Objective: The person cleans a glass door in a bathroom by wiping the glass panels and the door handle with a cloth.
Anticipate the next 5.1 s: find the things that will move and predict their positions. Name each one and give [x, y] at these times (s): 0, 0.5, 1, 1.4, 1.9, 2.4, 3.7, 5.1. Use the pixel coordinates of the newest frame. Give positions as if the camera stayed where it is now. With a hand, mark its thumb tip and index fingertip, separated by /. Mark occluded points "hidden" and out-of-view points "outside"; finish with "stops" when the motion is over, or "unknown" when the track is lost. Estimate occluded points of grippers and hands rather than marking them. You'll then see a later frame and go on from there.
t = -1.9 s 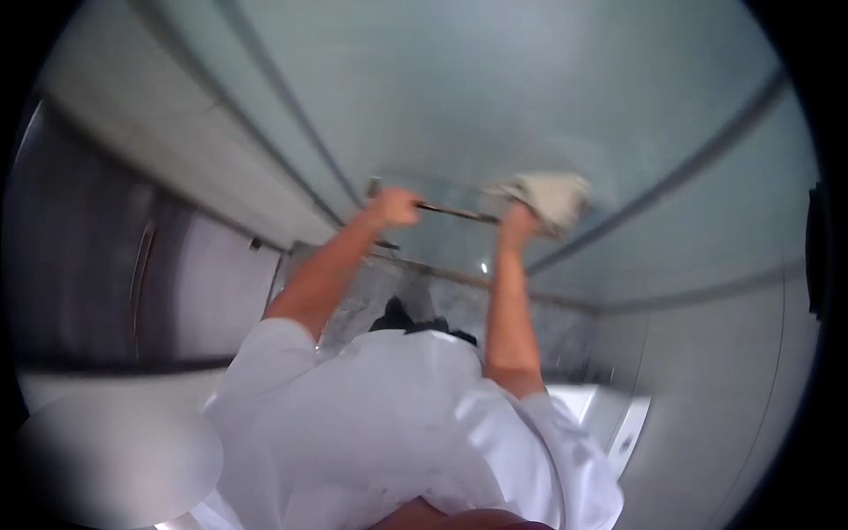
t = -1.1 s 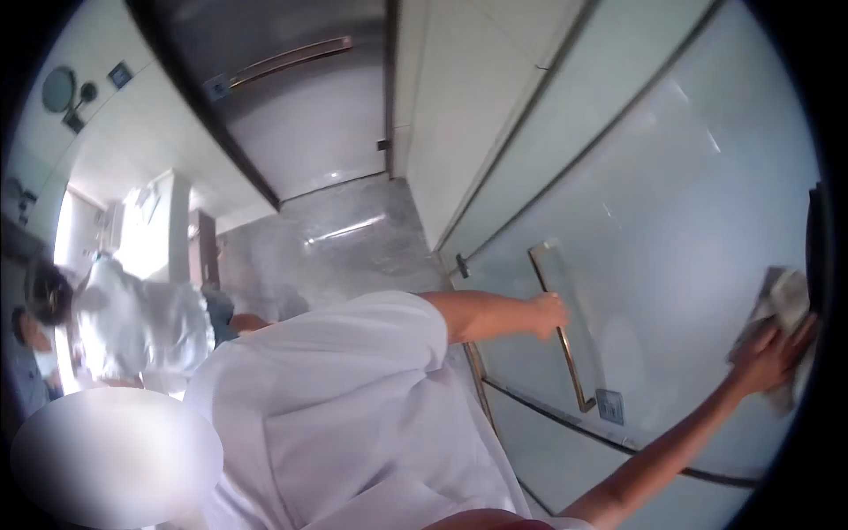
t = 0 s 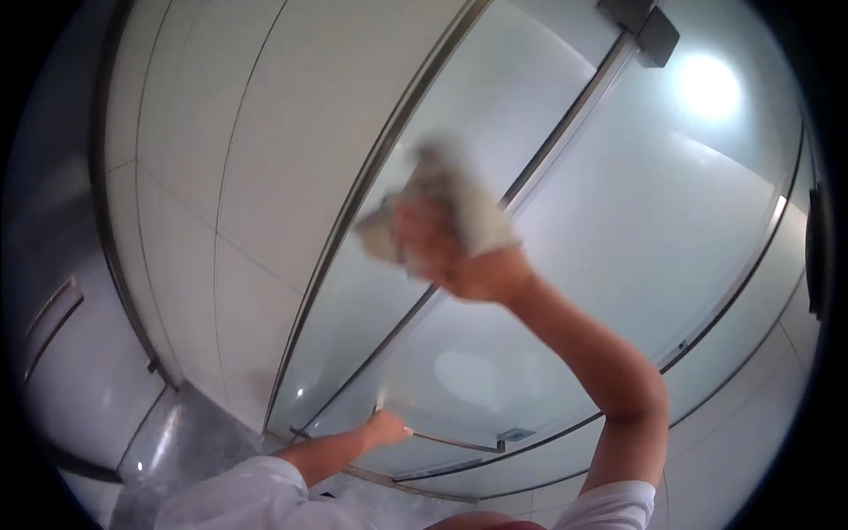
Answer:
beige cleaning cloth: [437, 215] [536, 65] [576, 31] [666, 88] [626, 145] [718, 137] [389, 278] [427, 339]
frosted glass door with metal handle: [570, 265] [564, 289] [566, 285] [578, 282] [555, 284] [550, 276] [562, 299] [501, 355]
left hand: [409, 434]/[393, 431] [409, 436]/[393, 434] [407, 433]/[393, 429] [407, 433]/[393, 429] [407, 431]/[392, 428] [408, 437]/[392, 432] [406, 437]/[394, 432] [390, 430]/[389, 429]
right hand: [435, 254]/[416, 211] [474, 104]/[480, 51] [519, 50]/[525, 7] [658, 88]/[674, 61] [611, 157]/[628, 113] [696, 111]/[719, 103] [390, 306]/[370, 269] [418, 347]/[424, 325]

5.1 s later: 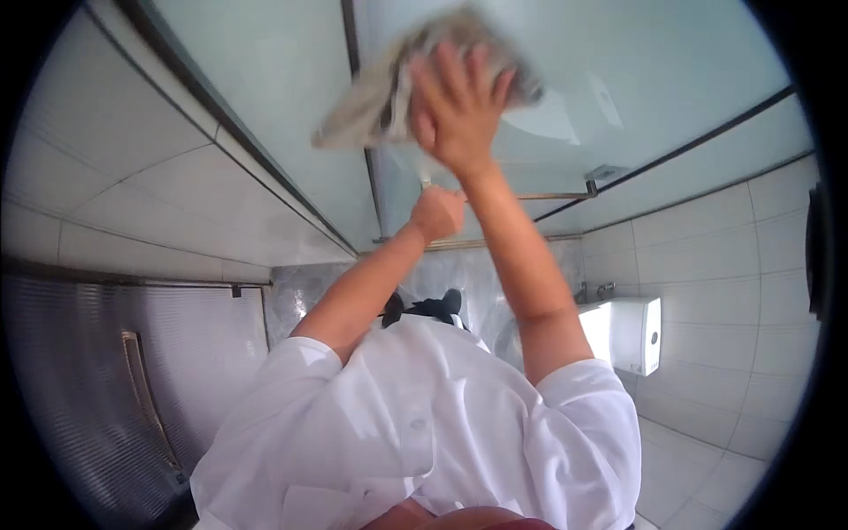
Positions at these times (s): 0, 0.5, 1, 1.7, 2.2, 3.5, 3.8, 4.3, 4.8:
beige cleaning cloth: [424, 82] [589, 58] [637, 85] [663, 121] [648, 134] [507, 161] [586, 135] [578, 115] [616, 94]
frosted glass door with metal handle: [556, 73] [486, 93] [463, 70] [466, 67] [462, 61] [443, 62] [441, 60] [444, 53] [440, 29]
right hand: [418, 99]/[406, 66] [608, 47]/[651, 22] [653, 74]/[680, 49] [679, 117]/[700, 109] [661, 132]/[677, 132] [514, 158]/[536, 152] [592, 125]/[603, 126] [557, 105]/[581, 85] [624, 90]/[641, 84]

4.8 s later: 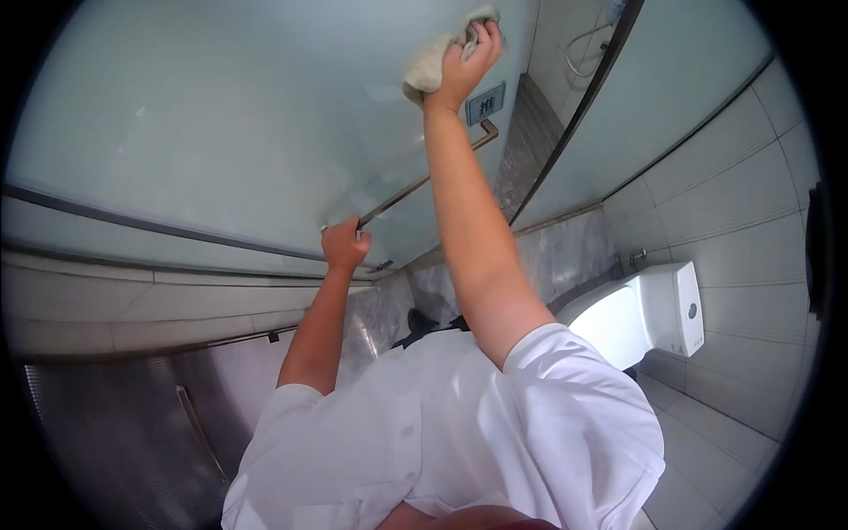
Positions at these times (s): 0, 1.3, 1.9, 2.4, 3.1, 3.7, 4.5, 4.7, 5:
beige cleaning cloth: [445, 57] [623, 247] [709, 139] [668, 9] [642, 19] hidden outside hidden hidden
frosted glass door with metal handle: [265, 106] [315, 51] [394, 33] [337, 38] [348, 22] [357, 27] [355, 18] [344, 24] [365, 22]
left hand: [362, 233]/[357, 229] [356, 231]/[353, 223] [522, 144]/[507, 115] [498, 116]/[486, 119] [503, 164]/[485, 171] [520, 179]/[501, 186] [503, 193]/[497, 190] stops
right hand: [456, 44]/[473, 23] [600, 227]/[610, 210] [721, 134]/[713, 110] [644, 11]/outside [607, 33]/outside unknown

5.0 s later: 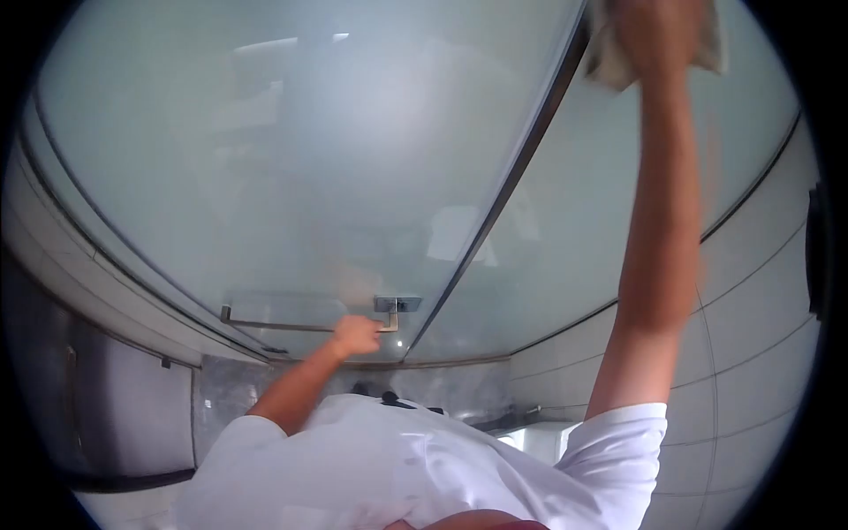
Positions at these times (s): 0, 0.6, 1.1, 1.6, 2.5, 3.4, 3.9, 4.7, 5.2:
beige cleaning cloth: [652, 37] [658, 39] [698, 43] [644, 76] [500, 239] [460, 298] [637, 172] [745, 55] hidden
frosted glass door with metal handle: [318, 152] [318, 139] [332, 140] [331, 155] [328, 168] [307, 155] [259, 108] [263, 59] [274, 74]

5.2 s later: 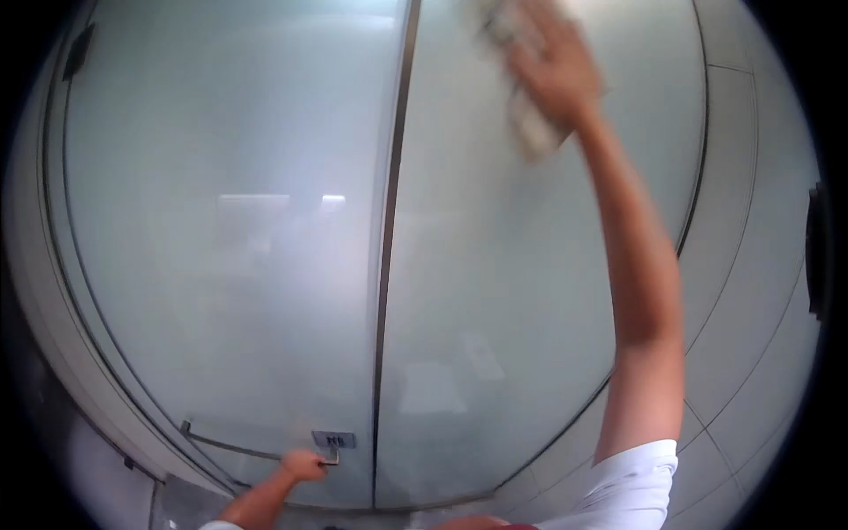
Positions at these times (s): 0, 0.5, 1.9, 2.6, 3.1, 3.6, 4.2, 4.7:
beige cleaning cloth: [537, 73] [475, 108] [559, 369] [491, 291] [469, 354] [515, 384] [563, 396] [523, 424]
frosted glass door with metal handle: [238, 232] [252, 251] [232, 257] [251, 287] [246, 304] [242, 335] [247, 366] [262, 391]
right hand: [509, 35]/outside [436, 83]/[417, 40] [558, 355]/[583, 349] [478, 259]/[494, 218] [460, 336]/[472, 303] [509, 376]/[532, 360] [546, 385]/[557, 381] [520, 403]/[529, 396]

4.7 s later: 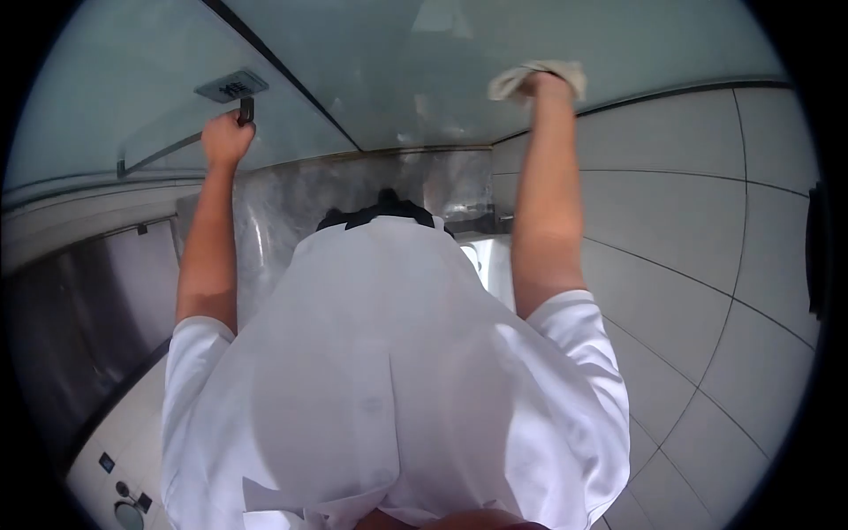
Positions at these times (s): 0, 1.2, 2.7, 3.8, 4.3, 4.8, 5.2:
beige cleaning cloth: [537, 79] [416, 88] [308, 116] [374, 109] [366, 102] [338, 101] [359, 112]
frosted glass door with metal handle: [139, 86] [146, 104] [139, 23] [129, 52] [90, 87] [111, 89] [123, 84]
left hand: [246, 125]/[240, 122] [247, 125]/[241, 123] [227, 142]/[233, 125] [232, 144]/[236, 129] [230, 143]/[234, 132] [233, 140]/[231, 133] [229, 142]/[227, 136]
right hand: [538, 45]/[555, 43] [443, 71]/[427, 67] [321, 105]/[315, 98] [376, 108]/[379, 94] [364, 96]/[382, 94] [316, 94]/[341, 90] [345, 100]/[365, 99]

